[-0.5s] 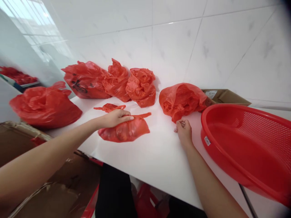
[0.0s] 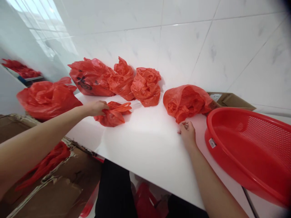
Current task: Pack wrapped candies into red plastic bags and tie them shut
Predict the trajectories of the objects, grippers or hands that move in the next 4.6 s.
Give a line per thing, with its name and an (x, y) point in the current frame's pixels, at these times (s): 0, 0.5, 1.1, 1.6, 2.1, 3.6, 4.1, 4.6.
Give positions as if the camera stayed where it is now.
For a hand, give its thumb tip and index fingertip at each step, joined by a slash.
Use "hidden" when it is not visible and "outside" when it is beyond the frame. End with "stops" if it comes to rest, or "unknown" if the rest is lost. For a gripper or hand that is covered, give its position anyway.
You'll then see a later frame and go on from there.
red plastic bag with candies: (111, 116) (114, 111) (115, 109) stops
red plastic colander basket: outside outside outside outside outside (237, 138) (275, 147) (279, 156)
left hand: (104, 115)/(108, 112) (112, 102)/(114, 102) (113, 105)/(117, 98) (163, 135)/(168, 126) (176, 144)/(178, 133) (161, 124)/(164, 120) (158, 119)/(160, 116) (156, 119)/(158, 117)
right hand: (180, 124)/(182, 124) (180, 123)/(182, 124) (180, 123)/(181, 123) (220, 144)/(218, 139) outside outside (227, 151)/(221, 136) (176, 124)/(179, 121)

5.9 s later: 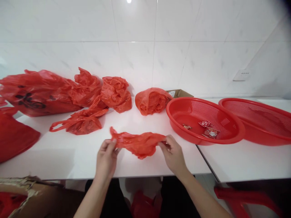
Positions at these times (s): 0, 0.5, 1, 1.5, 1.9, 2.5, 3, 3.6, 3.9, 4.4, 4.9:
thin red plastic bag: (140, 144) (144, 147) (164, 146) (149, 158) (141, 142) (142, 140) (142, 143) (157, 160) (158, 154) (167, 157) (166, 157)
dark red candy with gold lettering: (187, 127) (187, 127) (187, 127) (187, 127) (187, 127) (187, 127) (187, 119) (187, 110) (162, 138) (161, 152) (161, 152)
left hand: (121, 141)/(118, 146) (124, 150)/(120, 139) (140, 147)/(141, 153) (122, 162)/(121, 171) (145, 153)/(142, 146) (126, 146)/(125, 148) (127, 140)/(129, 138) (129, 148)/(136, 134) (137, 148)/(139, 132) (144, 153)/(144, 134) (138, 162)/(141, 145)
right hand: (156, 143)/(154, 144) (171, 142)/(167, 141) (154, 151)/(146, 149) (169, 160)/(162, 151) (155, 144)/(151, 136) (155, 142)/(151, 143) (165, 122)/(159, 116) (184, 116)/(182, 113) (168, 141)/(160, 132) unknown

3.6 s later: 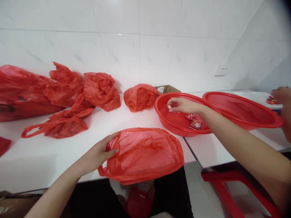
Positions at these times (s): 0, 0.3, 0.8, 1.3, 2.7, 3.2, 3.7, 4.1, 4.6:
thin red plastic bag: (145, 155) (146, 149) (154, 151) (153, 152) (155, 151) (155, 151) (154, 150) (150, 150) (153, 153)
dark red candy with gold lettering: (172, 105) (148, 133) (148, 147) stops
red candy packet with white edges: (197, 124) hidden hidden hidden hidden (166, 117) (136, 157) stops
red polka-dot candy packet: (191, 117) (191, 117) (191, 117) (191, 117) (191, 117) (191, 117) (191, 117) (184, 118) (143, 142)
left hand: (116, 147)/(123, 132) (125, 146)/(127, 130) (131, 151)/(131, 132) (125, 160)/(128, 143) (129, 155)/(127, 135) (131, 153)/(127, 135) (127, 154)/(123, 136) (122, 156)/(119, 138) (124, 152)/(122, 135)
right hand: (170, 110)/(168, 108) (153, 136)/(146, 128) unknown

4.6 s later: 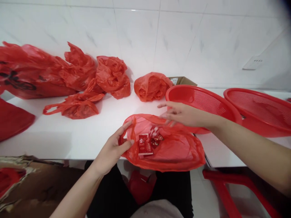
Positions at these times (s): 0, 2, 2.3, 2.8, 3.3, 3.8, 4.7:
thin red plastic bag: (162, 144) (159, 146) (159, 143) (147, 141) (142, 138) (127, 150) (129, 90)
red polka-dot candy packet: (154, 131) (155, 146) (155, 146) (155, 146) (155, 146) hidden hidden
small orange-red candy: hidden hidden (167, 123) (144, 144) (144, 144) hidden hidden
left hand: (134, 138)/(132, 122) (130, 145)/(125, 123) (130, 137)/(121, 119) (120, 138)/(116, 123) (88, 123)/(89, 126) (9, 44)/(30, 60) (84, 18)/(99, 39)

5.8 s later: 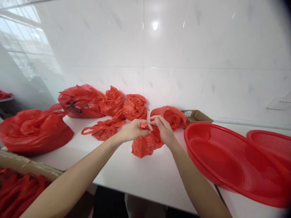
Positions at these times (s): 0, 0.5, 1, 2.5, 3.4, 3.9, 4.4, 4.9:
thin red plastic bag: (145, 143) (146, 151) (147, 141) (147, 148) (147, 148) (150, 147) (148, 146) (147, 147)
left hand: (150, 134)/(152, 134) (143, 132)/(152, 127) (137, 133)/(140, 136) (137, 145)/(139, 146) (138, 139)/(140, 140) (143, 135)/(144, 138) (136, 135)/(136, 139) (142, 131)/(143, 128)
right hand: (157, 119)/(152, 120) (150, 132)/(147, 131) (165, 128)/(162, 129) (154, 138)/(155, 143) (153, 145)/(154, 146) (153, 142)/(154, 144) (156, 136)/(158, 140) (152, 139)/(156, 145)

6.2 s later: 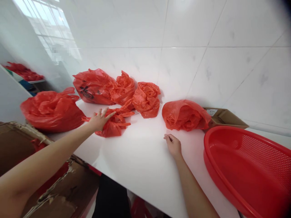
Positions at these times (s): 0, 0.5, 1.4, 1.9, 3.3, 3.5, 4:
thin red plastic bag: (111, 125) (113, 118) (111, 120) (110, 119) (153, 151) (153, 152) (155, 155)
small dark wrapped candy: hidden hidden (244, 197) hidden (178, 145) (172, 141) (177, 138)
left hand: (104, 125)/(114, 113) (109, 116)/(115, 110) (155, 159)/(159, 144) (101, 117)/(105, 114) (138, 140)/(140, 136) (147, 142)/(151, 134) (155, 147)/(158, 143)
right hand: (166, 134)/(164, 140) (166, 135)/(164, 140) (252, 206)/(240, 191) unknown

